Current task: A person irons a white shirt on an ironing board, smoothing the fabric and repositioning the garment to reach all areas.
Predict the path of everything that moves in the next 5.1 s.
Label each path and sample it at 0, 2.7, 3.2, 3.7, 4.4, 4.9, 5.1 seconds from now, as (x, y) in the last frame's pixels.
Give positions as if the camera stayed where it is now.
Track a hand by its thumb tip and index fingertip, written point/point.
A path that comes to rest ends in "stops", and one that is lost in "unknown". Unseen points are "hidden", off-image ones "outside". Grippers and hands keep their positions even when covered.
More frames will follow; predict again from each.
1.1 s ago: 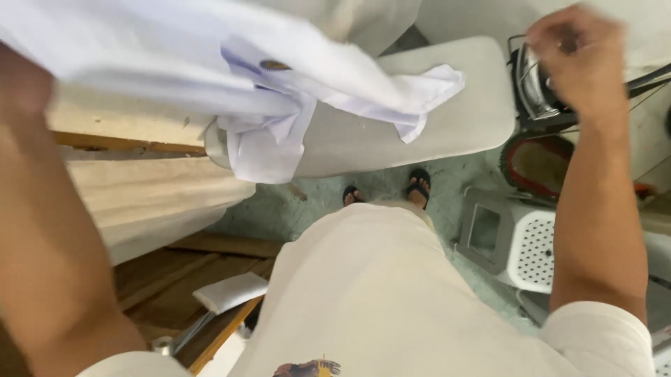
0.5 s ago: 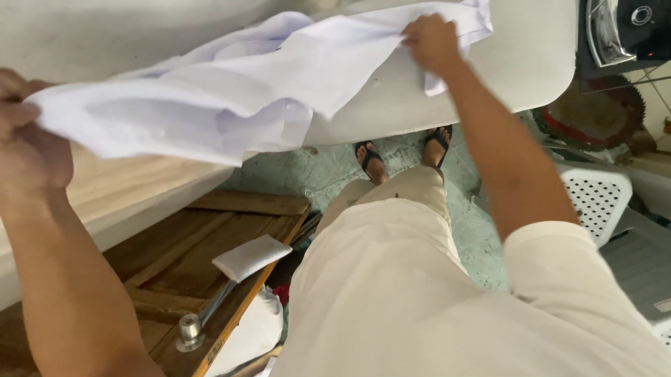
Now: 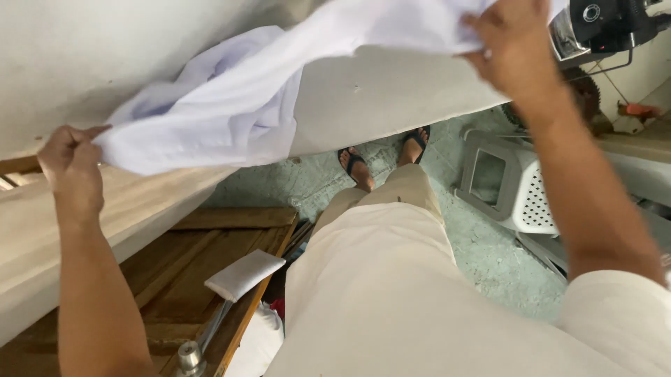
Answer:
white shirt: (262, 89) (314, 103) (446, 89) (435, 90) (425, 102) (404, 103) (402, 103)
black and chrome iron: (596, 25) hidden hidden hidden (611, 22) (629, 9) (629, 9)
left hand: (93, 152)/(95, 155) (476, 119)/(470, 93) (493, 109)/(478, 90) (463, 111)/(458, 98) (465, 93)/(466, 96) (479, 80)/(476, 81) (481, 80)/(476, 84)

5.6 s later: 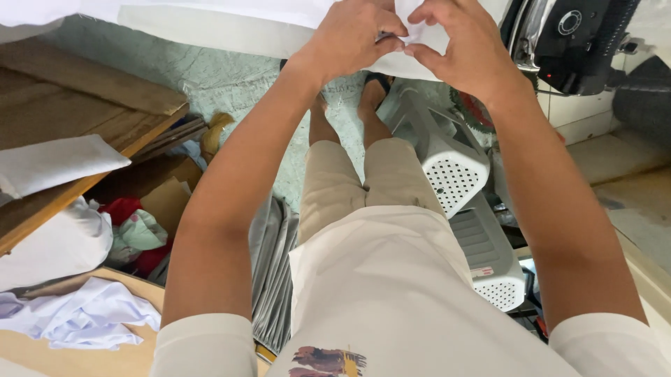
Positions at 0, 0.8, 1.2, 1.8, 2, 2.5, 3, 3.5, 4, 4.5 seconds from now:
white shirt: (246, 8) outside outside outside outside outside outside outside outside outside
left hand: (405, 43)/(402, 37) (400, 29)/(396, 31) (409, 23)/(404, 28) (387, 35)/(403, 17) (382, 36)/(386, 4) (361, 17)/(367, 19) (357, 11)/(363, 20) outside (393, 57)/(404, 31) (398, 56)/(412, 26)
right hand: (406, 45)/(412, 24) (406, 28)/(420, 9) (427, 26)/(430, 36) (432, 48)/(436, 50) (437, 40)/(440, 46) (443, 47)/(454, 41) (403, 44)/(419, 23) (423, 15)/(431, 19) (421, 62)/(431, 38) (417, 52)/(426, 44)

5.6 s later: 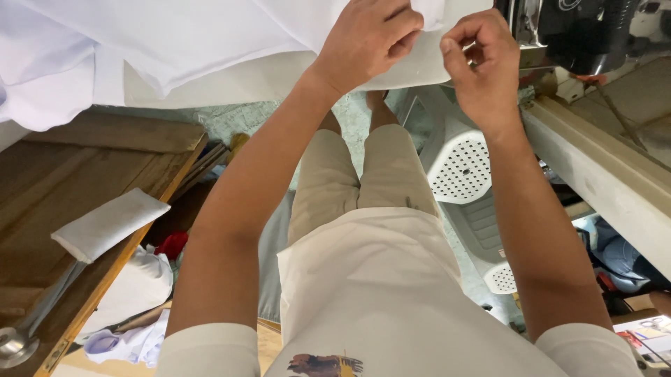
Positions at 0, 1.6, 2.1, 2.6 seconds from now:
white shirt: (189, 40) (171, 45) (222, 81) (287, 74)
black and chrome iron: (571, 25) (571, 25) (571, 25) outside
left hand: (405, 23)/(406, 32) (287, 17)/outside (322, 98)/(322, 67) (411, 93)/(398, 68)
right hand: (450, 38)/(452, 39) (412, 21)/(423, 8) (365, 97)/(368, 48) outside

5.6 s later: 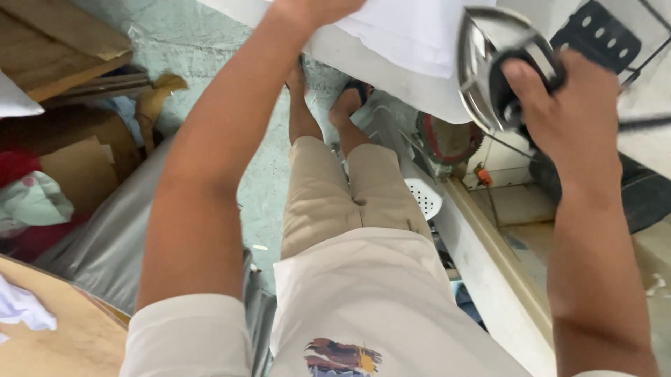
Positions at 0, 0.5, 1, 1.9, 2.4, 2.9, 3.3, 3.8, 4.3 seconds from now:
black and chrome iron: (508, 75) (411, 40) (474, 53) (436, 71) (449, 21) outside (459, 149) (418, 80) (474, 30)
right hand: (510, 73)/(547, 97) (352, 61)/(406, 47) outside/(506, 28) (454, 34)/(457, 75) outside/(453, 27) outside (507, 119)/(483, 164) (428, 55)/(429, 83) outside

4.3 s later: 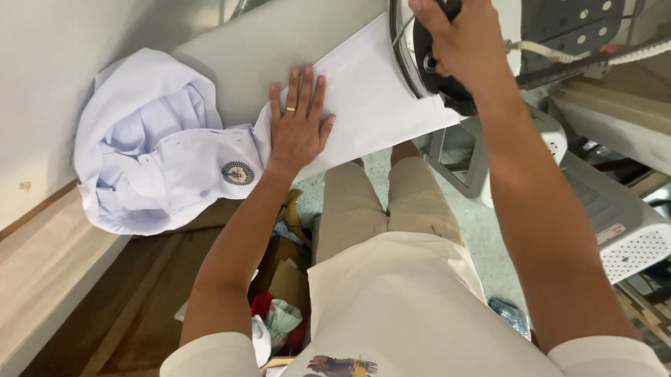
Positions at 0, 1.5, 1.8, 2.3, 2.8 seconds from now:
white shirt: (257, 136) (245, 145) (253, 144) stops
black and chrome iron: (432, 54) (422, 62) (420, 79) (417, 108) (430, 45)
left hand: (335, 113)/(322, 77) (314, 125)/(294, 96) (317, 130)/(297, 100) (323, 126)/(295, 98) (317, 153)/(290, 129)
right hand: (419, 3)/outside (404, 11)/outside unknown

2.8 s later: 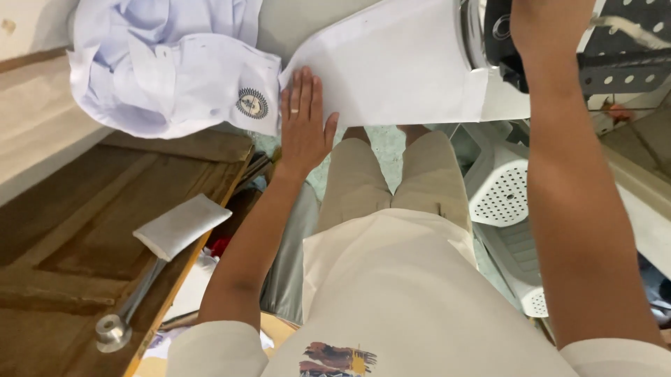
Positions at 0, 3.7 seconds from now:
white shirt: (273, 79) (412, 56)
black and chrome iron: (493, 37) (485, 88)
right hand: outside (472, 141)/(494, 105)

